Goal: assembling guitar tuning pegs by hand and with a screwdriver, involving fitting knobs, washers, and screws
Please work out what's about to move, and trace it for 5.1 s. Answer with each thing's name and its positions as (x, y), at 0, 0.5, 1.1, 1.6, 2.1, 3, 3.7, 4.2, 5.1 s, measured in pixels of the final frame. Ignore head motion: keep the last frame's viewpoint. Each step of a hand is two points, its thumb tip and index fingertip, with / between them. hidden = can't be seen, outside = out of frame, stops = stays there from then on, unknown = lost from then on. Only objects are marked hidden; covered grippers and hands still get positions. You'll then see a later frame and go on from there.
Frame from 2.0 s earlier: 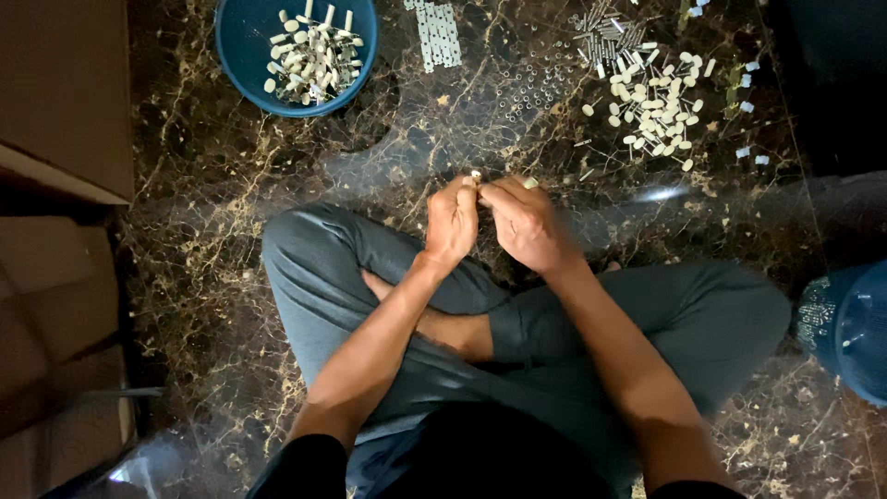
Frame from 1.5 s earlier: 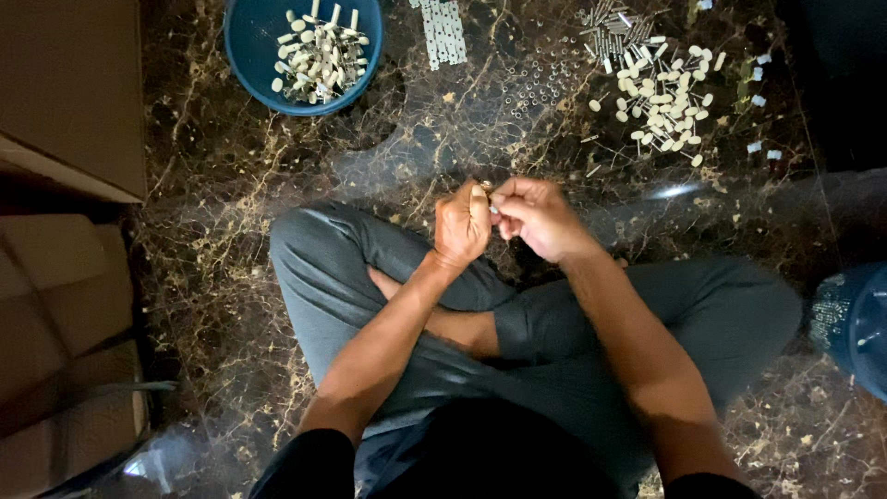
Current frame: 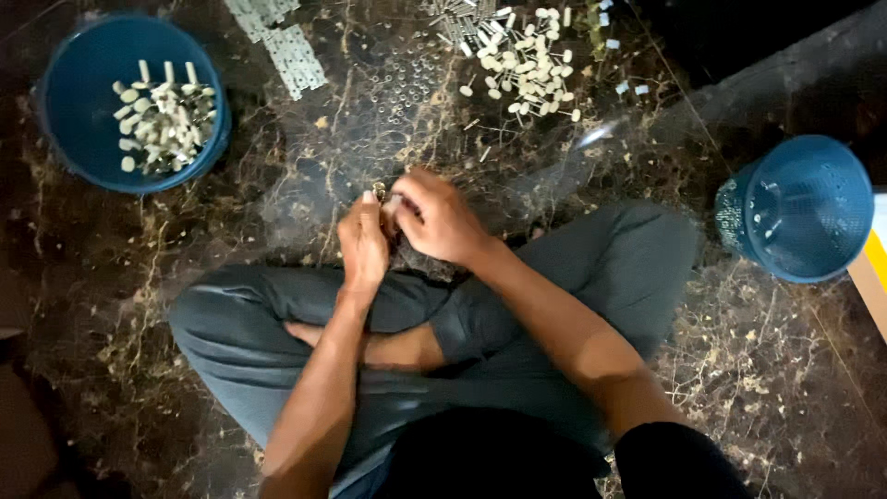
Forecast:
brass tuning peg plate assembly: (381, 198) (376, 201) (367, 200) (368, 201) (370, 204) (364, 200) (360, 205) (376, 203) hidden
left hand: (367, 201)/(386, 225) (364, 207)/(380, 223) (354, 205)/(372, 218) (356, 204)/(372, 220) (358, 204)/(373, 225) (354, 207)/(368, 215) (348, 206)/(362, 221) (368, 209)/(379, 219) (350, 233)/(350, 243)
right hand: (396, 204)/(394, 199) (390, 208)/(398, 219) (386, 217)/(384, 216) (383, 206)/(394, 221) (379, 207)/(383, 230) (384, 206)/(383, 215) (379, 206)/(386, 197) (398, 204)/(395, 196) (390, 218)/(386, 222)

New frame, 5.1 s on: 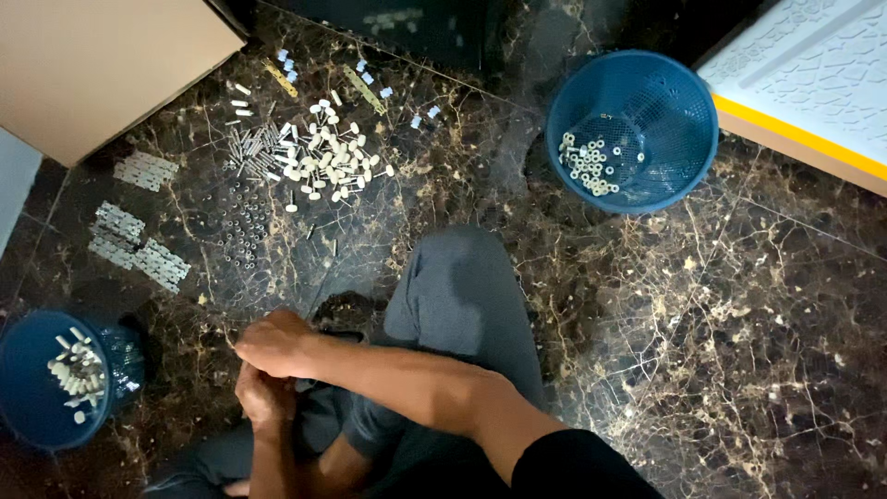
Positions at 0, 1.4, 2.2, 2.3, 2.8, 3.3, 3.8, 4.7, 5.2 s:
brass tuning peg plate assembly: hidden (288, 248) (302, 252) (300, 252) (298, 251) (296, 249) (229, 244) (213, 344) (214, 347)
cream plastic tuner roller: (335, 97) (335, 97) (335, 97) (335, 97) (335, 97) (332, 92) (271, 89) hidden hidden
left hand: (276, 361)/(276, 371) (284, 247)/(293, 251) (299, 255)/(307, 253) (296, 255)/(304, 252) (296, 254)/(305, 250) (295, 254)/(302, 250) (237, 253)/(225, 248) (206, 339)/(209, 331) (205, 336)/(212, 321)
right hand: (251, 356)/(255, 359) (310, 65)/(306, 65) (316, 82)/(308, 68) (318, 84)/(307, 69) (320, 93)/(312, 78) (310, 94)/(302, 81) (241, 92)/(224, 85) (205, 325)/(195, 321) (204, 324)/(186, 321)

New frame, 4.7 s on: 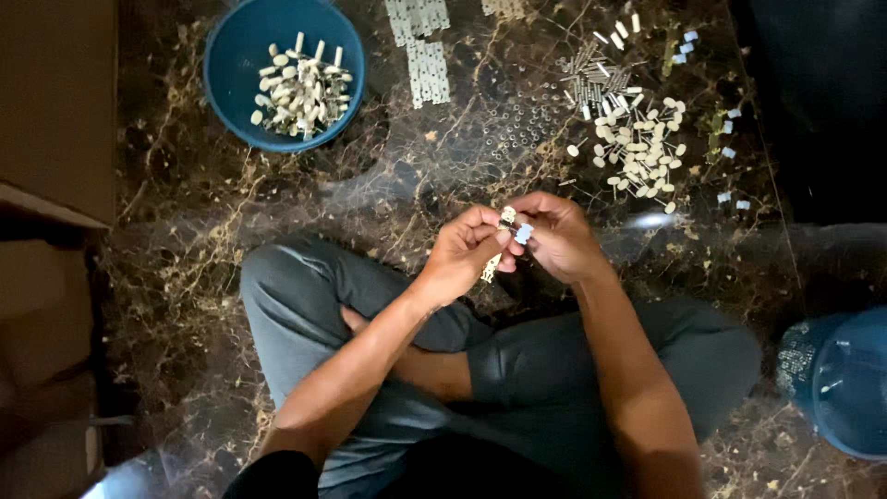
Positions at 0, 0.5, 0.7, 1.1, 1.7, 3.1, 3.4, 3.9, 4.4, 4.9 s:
brass tuning peg plate assembly: (500, 241) (494, 241) (490, 243) (485, 242) (485, 240) (496, 224) stops
left hand: (505, 233)/(507, 227) (502, 228)/(506, 217) (498, 229)/(502, 219) (498, 231)/(499, 220) (495, 230)/(496, 217) (492, 230)/(499, 210) (500, 225)/(504, 210) (500, 228)/(503, 216) stops
right hand: (513, 220)/(507, 208) (507, 217)/(504, 203) (501, 225)/(500, 210) (503, 224)/(497, 210) (522, 226)/(503, 204) (710, 197)/(698, 198) (601, 194)/(592, 182) (515, 213)/(506, 216) stops

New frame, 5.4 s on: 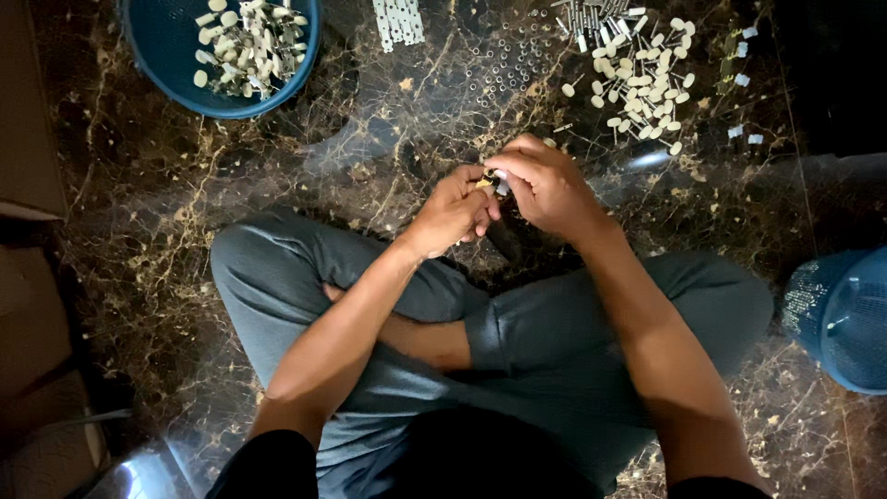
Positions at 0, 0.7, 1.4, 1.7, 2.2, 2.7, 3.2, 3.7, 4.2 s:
brass tuning peg plate assembly: (486, 184) (454, 163) (464, 163) (471, 160) (475, 165) (477, 166) (476, 165) (477, 163) (473, 159)
black-handled screwdriver: (503, 240) (473, 216) (515, 125) (502, 146) (496, 158) (496, 159) (495, 161) (495, 165) (490, 167)
left hand: (487, 188)/(493, 176) (460, 164)/(462, 152) (463, 170)/(467, 157) (468, 167)/(468, 153) (474, 170)/(474, 153) (474, 171)/(476, 153) (469, 170)/(473, 151) (466, 168)/(468, 152) (463, 166)/(456, 141)
right hand: (502, 166)/(487, 165) (479, 226)/(462, 191) (541, 156)/(517, 126) (528, 162)/(512, 155) (517, 171)/(508, 168) (519, 173)/(508, 170) (520, 178)/(506, 175) (520, 178)/(506, 170) (511, 182)/(489, 163)

